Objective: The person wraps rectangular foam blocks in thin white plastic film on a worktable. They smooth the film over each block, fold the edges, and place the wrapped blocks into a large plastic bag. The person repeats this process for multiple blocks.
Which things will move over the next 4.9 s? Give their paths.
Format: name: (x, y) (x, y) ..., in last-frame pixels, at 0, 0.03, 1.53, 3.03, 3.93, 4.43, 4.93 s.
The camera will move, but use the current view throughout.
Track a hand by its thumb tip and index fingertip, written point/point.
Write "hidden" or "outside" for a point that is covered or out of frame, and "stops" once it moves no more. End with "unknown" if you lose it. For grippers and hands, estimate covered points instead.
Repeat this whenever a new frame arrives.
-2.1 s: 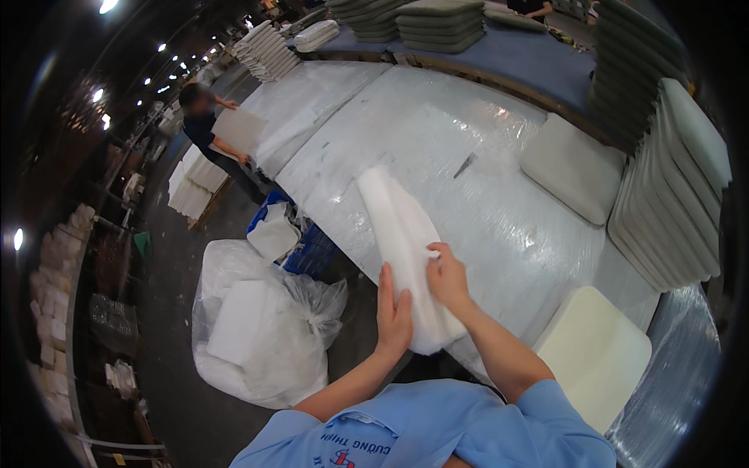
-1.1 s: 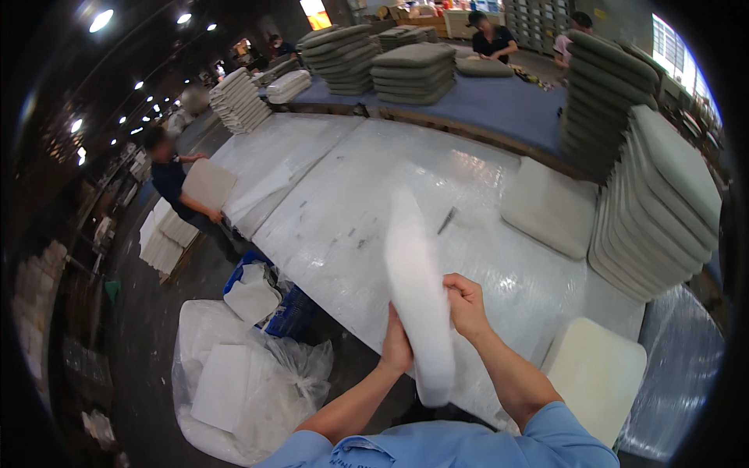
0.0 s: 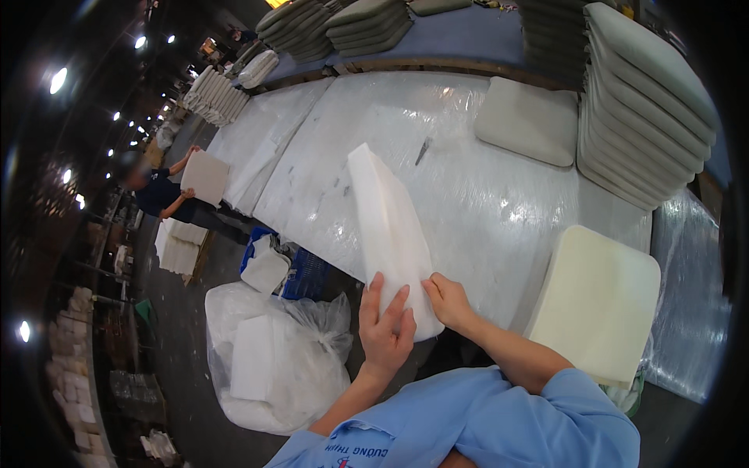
white wrapped foam block: (392, 240) (392, 240) (409, 244) (413, 240) (417, 240) (419, 246) (414, 247)
left hand: (406, 311)/(404, 288) (405, 311)/(404, 288) (425, 202)/(419, 202) (405, 138)/(412, 148) (378, 118)/(412, 130) (397, 137)/(405, 124) (399, 144)/(406, 142)
right hand: (422, 280)/(428, 289) (424, 279)/(429, 288) (419, 217)/(417, 239) (410, 174)/(410, 193) (389, 145)/(398, 158) (400, 148)/(402, 164) (416, 164)/(407, 172)

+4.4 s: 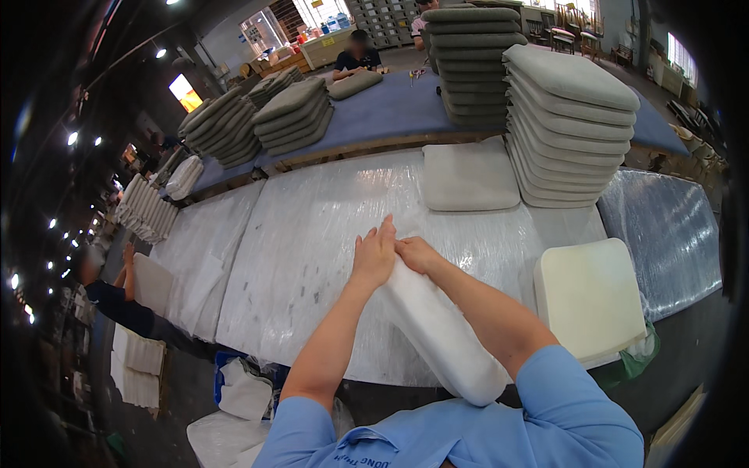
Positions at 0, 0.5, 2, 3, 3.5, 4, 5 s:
white wrapped foam block: (437, 326) (431, 329) (434, 346) (421, 337) (433, 340) (436, 346) (501, 329)
left hand: (390, 229)/(387, 213) (389, 235)/(388, 232) (409, 259)/(406, 236) (443, 361)/(464, 333) (456, 375)/(481, 340) (440, 381)/(476, 351) (507, 374)/(502, 365)
right hand: (387, 239)/(388, 254) (411, 251)/(402, 261) (440, 313)/(438, 319) (452, 344)/(445, 345) (457, 376)/(454, 375) (456, 392)/(455, 390) (637, 344)/(634, 344)

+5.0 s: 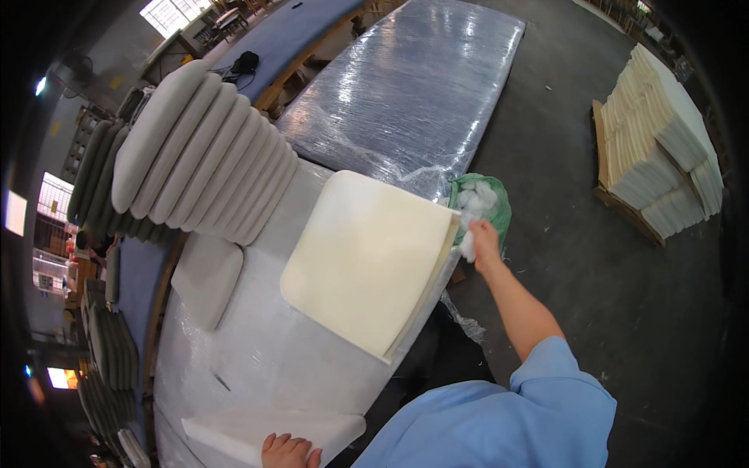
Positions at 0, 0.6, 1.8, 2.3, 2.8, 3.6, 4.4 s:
white wrapped foam block: (275, 433) (271, 418) (263, 432) (257, 435) outside (290, 431) (299, 444)
tuft of white fiber stuffing: (468, 246) (461, 216) hidden hidden hidden hidden hidden
left hand: (317, 449)/(309, 445) (322, 440)/(313, 437) (338, 455)/(323, 443) (285, 465)/(276, 452) outside (244, 447)/(233, 453) outside
right hand: (470, 219)/(467, 223) (468, 221)/(460, 213) (366, 421)/(342, 406) (354, 454)/(328, 434) (365, 375)/(352, 347) (319, 384)/(326, 382) outside

